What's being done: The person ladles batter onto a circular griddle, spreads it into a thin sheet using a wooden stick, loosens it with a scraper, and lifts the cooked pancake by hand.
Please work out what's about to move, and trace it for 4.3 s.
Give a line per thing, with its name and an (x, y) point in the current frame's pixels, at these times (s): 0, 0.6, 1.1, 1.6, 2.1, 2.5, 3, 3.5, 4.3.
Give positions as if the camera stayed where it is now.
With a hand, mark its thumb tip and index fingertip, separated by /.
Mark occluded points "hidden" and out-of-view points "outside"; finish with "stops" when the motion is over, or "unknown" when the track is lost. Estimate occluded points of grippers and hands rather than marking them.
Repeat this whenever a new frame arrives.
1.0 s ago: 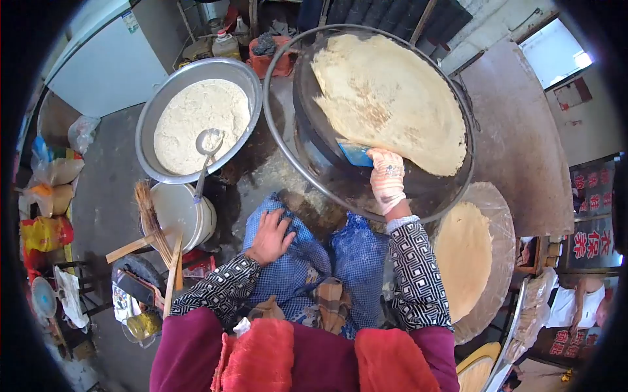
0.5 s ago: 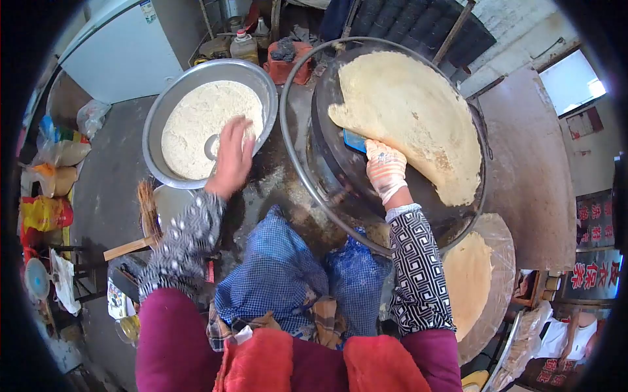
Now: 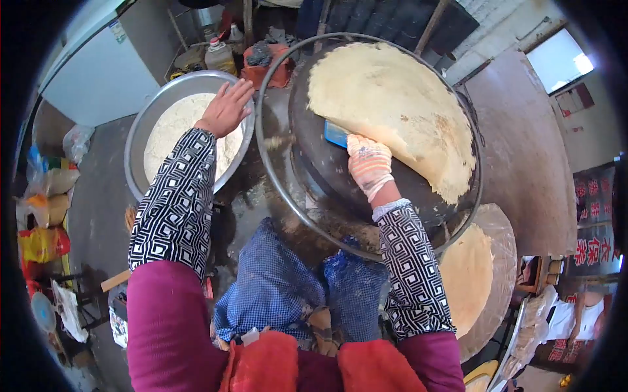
blue scraper: (339, 135) (341, 110) (344, 101) (357, 95) (427, 195) (461, 266) (412, 368) (410, 373) (410, 373)
large thin pancake: (394, 108) (406, 107) (410, 112) (420, 115) (440, 115) (453, 155) (399, 154) (410, 164) (499, 281)
left hand: (247, 112)/(253, 91) (353, 303)/(360, 293) (262, 246)/(263, 228) (267, 127)/(264, 91) (381, 75)/(387, 65) (385, 246)/(412, 218) (356, 187)/(354, 156) (351, 188)/(359, 160) (261, 285)/(268, 274)
right hand: (356, 150)/(353, 139) (349, 126)/(351, 122) (349, 116)/(351, 111) (355, 110)/(357, 105) (399, 110)/(399, 110) (444, 281)/(457, 271) (399, 371)/(410, 372) (428, 279)/(422, 270) (563, 281)/(565, 281)

